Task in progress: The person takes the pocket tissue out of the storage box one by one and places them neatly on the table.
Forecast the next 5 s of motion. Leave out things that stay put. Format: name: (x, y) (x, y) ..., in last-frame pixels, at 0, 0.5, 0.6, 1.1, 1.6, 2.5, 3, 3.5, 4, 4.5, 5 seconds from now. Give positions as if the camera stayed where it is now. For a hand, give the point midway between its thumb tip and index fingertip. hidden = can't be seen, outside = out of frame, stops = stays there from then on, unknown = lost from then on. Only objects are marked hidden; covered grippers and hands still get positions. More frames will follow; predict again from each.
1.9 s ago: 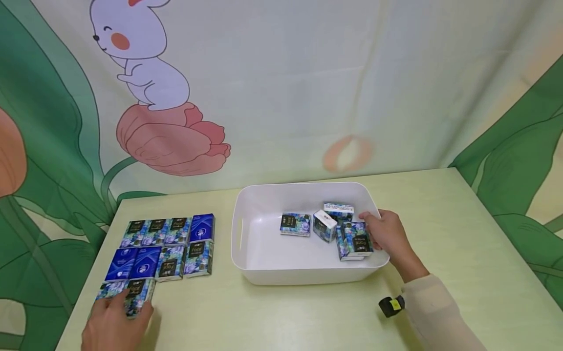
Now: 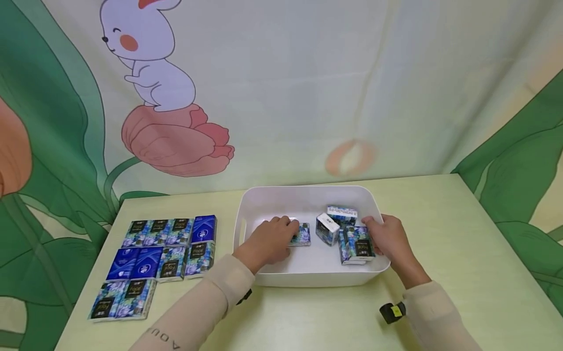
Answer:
blue floral tissue pack: (296, 233) (294, 237) (284, 236) (189, 263) (154, 299) stops
blue floral tissue pack: (327, 228) (327, 228) (327, 228) (327, 228) (327, 228) (327, 228) (327, 228) (328, 227) (322, 240) (290, 238) (219, 270)
left hand: (285, 234) (283, 232) (276, 232) (198, 253) (163, 288) (223, 245) (288, 226) (317, 219) (308, 234) (277, 231) (219, 260)

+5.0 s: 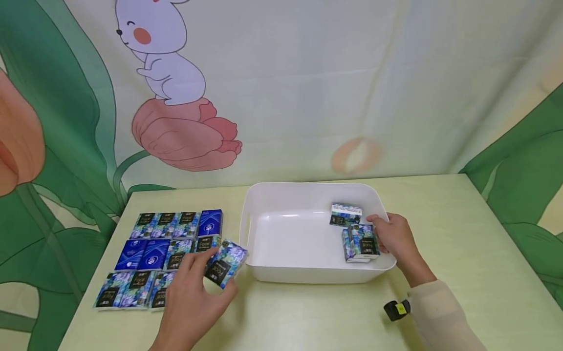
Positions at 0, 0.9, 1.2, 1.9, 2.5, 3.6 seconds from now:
blue floral tissue pack: (225, 263) (200, 284) stops
blue floral tissue pack: (363, 241) (363, 241) (363, 241) (363, 241) (367, 240) (291, 233)
left hand: (225, 253) (206, 267) (238, 240) (321, 227) (350, 231) (282, 228)

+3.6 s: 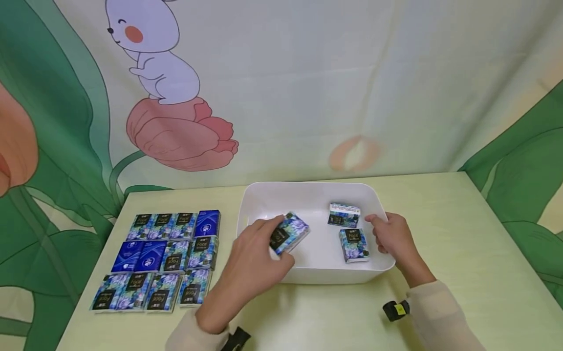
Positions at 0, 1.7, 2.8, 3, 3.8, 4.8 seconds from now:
blue floral tissue pack: (289, 233) (105, 326) (92, 331) stops
blue floral tissue pack: (354, 245) (354, 245) (354, 245) (354, 245) (349, 259) (194, 278)
left hand: (279, 228) (127, 295) (325, 224) (336, 231) (330, 245) (200, 267)

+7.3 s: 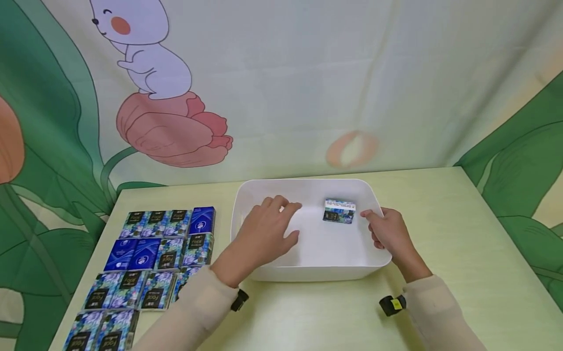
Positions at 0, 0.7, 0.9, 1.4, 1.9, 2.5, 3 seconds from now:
blue floral tissue pack: (339, 211) (340, 210) (333, 208) (325, 216) (331, 229) (282, 241) (184, 290)
left hand: (290, 214) (329, 221) (323, 213) (311, 217) (317, 225) (279, 230) (190, 275)

